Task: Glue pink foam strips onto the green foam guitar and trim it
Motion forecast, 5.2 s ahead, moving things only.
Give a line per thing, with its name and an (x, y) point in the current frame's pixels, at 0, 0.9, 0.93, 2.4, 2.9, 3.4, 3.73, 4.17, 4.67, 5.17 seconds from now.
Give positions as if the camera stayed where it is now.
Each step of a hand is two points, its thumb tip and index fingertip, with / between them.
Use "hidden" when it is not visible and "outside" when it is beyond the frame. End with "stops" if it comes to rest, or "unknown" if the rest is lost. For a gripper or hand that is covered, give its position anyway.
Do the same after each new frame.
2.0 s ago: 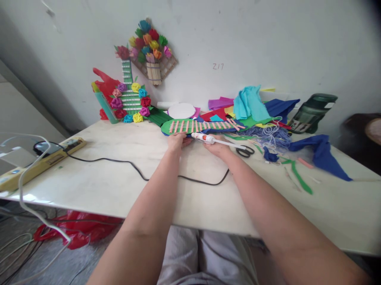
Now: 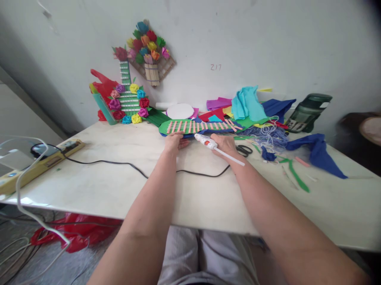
white hot glue gun: (207, 142) (211, 139) (211, 139) (214, 136) (223, 129) (224, 126) (231, 123) (247, 119) (234, 122) (221, 125)
left hand: (184, 136)/(184, 132) (184, 134)/(183, 131) (184, 135)/(183, 132) (177, 136)/(177, 132) (176, 132)/(176, 129) (181, 134)/(178, 129) (189, 140)/(188, 131) (193, 141)/(195, 131) (197, 140)/(197, 129) (184, 132)/(191, 143)
right hand: (210, 143)/(211, 142) (213, 144)/(214, 142) (214, 143)/(215, 142) (214, 138)/(217, 138) (218, 132)/(221, 135) (223, 130)/(224, 133) (228, 127)/(228, 129) (244, 124)/(242, 124) unknown

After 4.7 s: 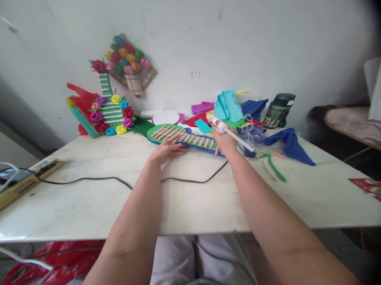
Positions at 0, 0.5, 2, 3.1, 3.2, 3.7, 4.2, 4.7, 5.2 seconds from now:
white hot glue gun: (215, 125) (203, 130) (198, 136) (200, 135) (200, 135) (201, 134) (202, 133) stops
left hand: (182, 146)/(182, 135) (170, 139)/(178, 149) (176, 136)/(171, 141) (185, 144)/(188, 144) (185, 144)/(188, 144) (185, 142)/(189, 146) (184, 139)/(188, 142) (183, 137)/(184, 140) (184, 138)/(185, 140)

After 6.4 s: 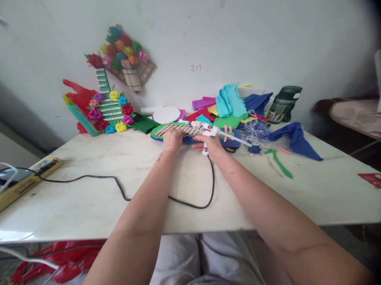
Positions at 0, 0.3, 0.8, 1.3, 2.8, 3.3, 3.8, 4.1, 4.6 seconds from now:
green foam guitar with pink strips and blue backing: (188, 131) (187, 133) (188, 135) (187, 135) (193, 137) (193, 139) stops
white hot glue gun: (207, 129) (206, 129) (206, 128) (205, 123) (127, 144) (125, 149) stops
black-handled scissors: (230, 150) (230, 150) (230, 150) (230, 150) (230, 150) (230, 150) (230, 150) (230, 150) (227, 136)
left hand: (183, 133)/(185, 135) (184, 136)/(186, 138) (165, 128)/(165, 130) (194, 146)/(193, 146) (135, 143)/(127, 145) (167, 139)/(166, 137) (163, 138)/(163, 139) (166, 137)/(165, 138) (168, 139)/(169, 138)
right hand: (196, 137)/(197, 135) (195, 137)/(196, 136) (195, 134)/(198, 138) (195, 128)/(197, 132) (225, 129)/(223, 130) (232, 134)/(234, 132) (226, 132)/(229, 134) (231, 135)/(228, 133) (225, 144)/(221, 139)

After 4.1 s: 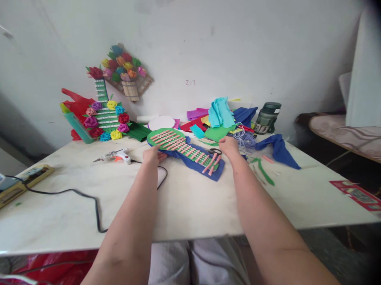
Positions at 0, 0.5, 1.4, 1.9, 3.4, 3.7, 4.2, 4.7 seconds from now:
green foam guitar with pink strips and blue backing: (184, 149) (184, 149) (184, 149) (179, 144) (179, 145) (179, 143) stops
black-handled scissors: (215, 150) (213, 148) (210, 139) (184, 151) (194, 158) (192, 157) (191, 156) (188, 156)
left hand: (161, 146)/(160, 146) (162, 147)/(163, 146) (164, 148)/(166, 146) (164, 146)/(169, 152) (174, 149)/(174, 149) (173, 147)/(174, 148) (172, 146)/(173, 145) (169, 146)/(172, 144)
right hand: (221, 145)/(218, 143) (216, 153)/(213, 148) (212, 142)/(211, 136) (181, 158)/(183, 154) (194, 165)/(197, 164) (192, 163)/(194, 163) (192, 164)/(194, 162) (189, 162)/(191, 160)

